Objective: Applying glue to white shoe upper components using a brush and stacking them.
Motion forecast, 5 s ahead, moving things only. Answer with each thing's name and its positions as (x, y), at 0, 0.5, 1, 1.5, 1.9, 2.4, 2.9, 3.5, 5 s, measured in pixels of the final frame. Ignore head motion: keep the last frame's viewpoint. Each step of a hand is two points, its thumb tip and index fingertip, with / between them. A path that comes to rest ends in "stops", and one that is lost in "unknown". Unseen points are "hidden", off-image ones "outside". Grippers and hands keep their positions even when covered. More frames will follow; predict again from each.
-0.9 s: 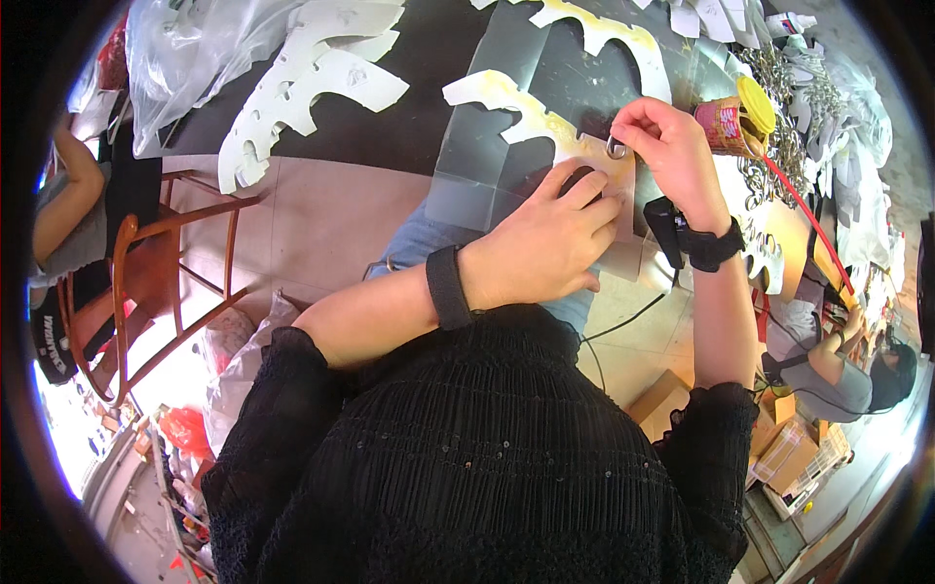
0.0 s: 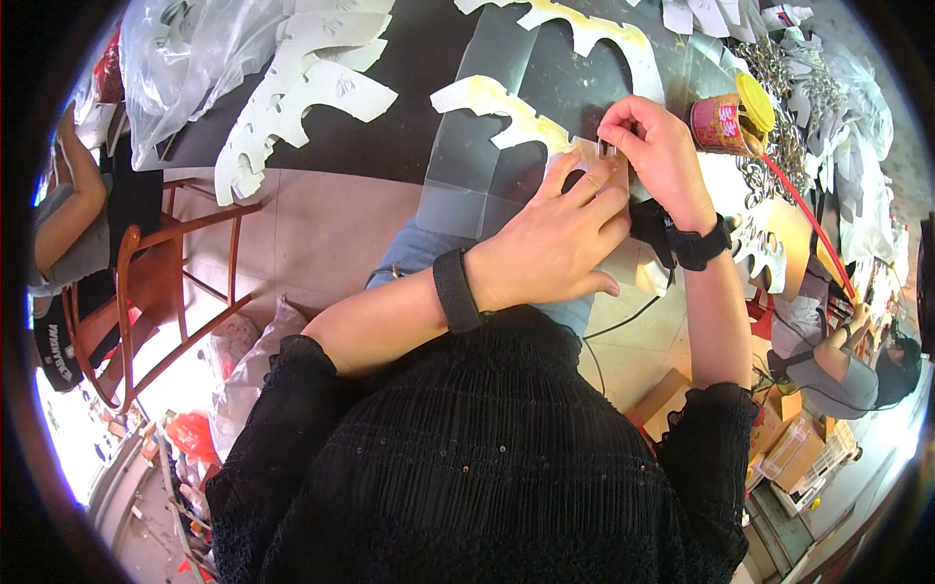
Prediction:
metal oval ring: hidden hidden hidden hidden hidden hidden (695, 216) (578, 135) (573, 132)
left hand: (605, 286)/(623, 227) (616, 286)/(633, 211) (621, 286)/(652, 207) (629, 279)/(650, 195) (629, 268)/(655, 198) (625, 287)/(643, 216) (621, 282)/(635, 219) (581, 264)/(588, 205) (578, 248)/(588, 179)
right hand: (608, 130)/(613, 127) (607, 133)/(613, 129) (606, 135)/(614, 129) (680, 164)/(680, 155) (750, 197)/(760, 187) (763, 203)/(767, 198) (709, 209)/(708, 194) (588, 119)/(588, 114) (578, 118)/(583, 113)

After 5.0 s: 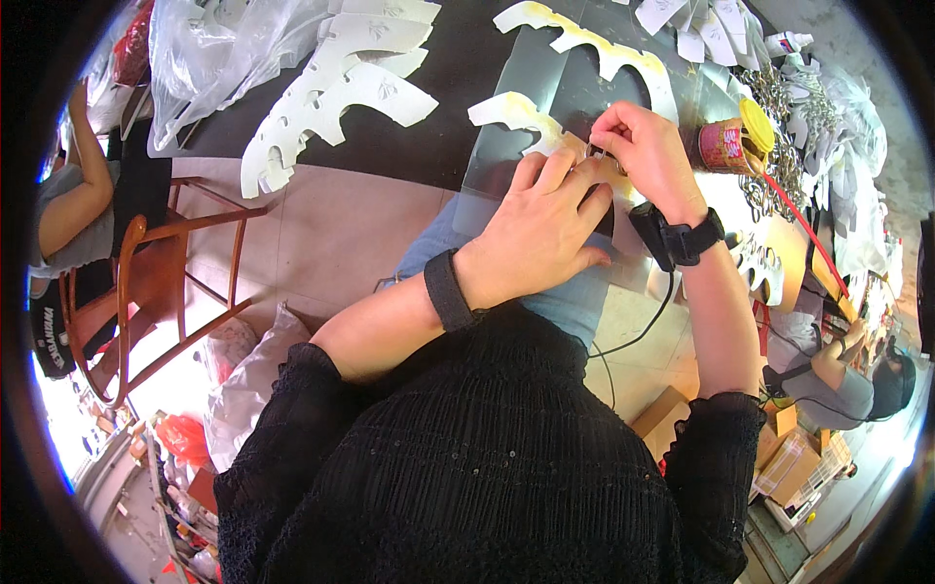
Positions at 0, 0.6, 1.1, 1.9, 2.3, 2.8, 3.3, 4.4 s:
left hand: (597, 258)/(610, 193) (596, 262)/(607, 192) (595, 258)/(609, 184) (606, 250)/(610, 176) (606, 249)/(613, 172) (604, 251)/(607, 172) (602, 252)/(606, 174) (592, 251)/(609, 184)
right hand: (599, 137)/(603, 133) (597, 138)/(607, 134) (601, 137)/(606, 132) (786, 542)/(770, 520) unknown

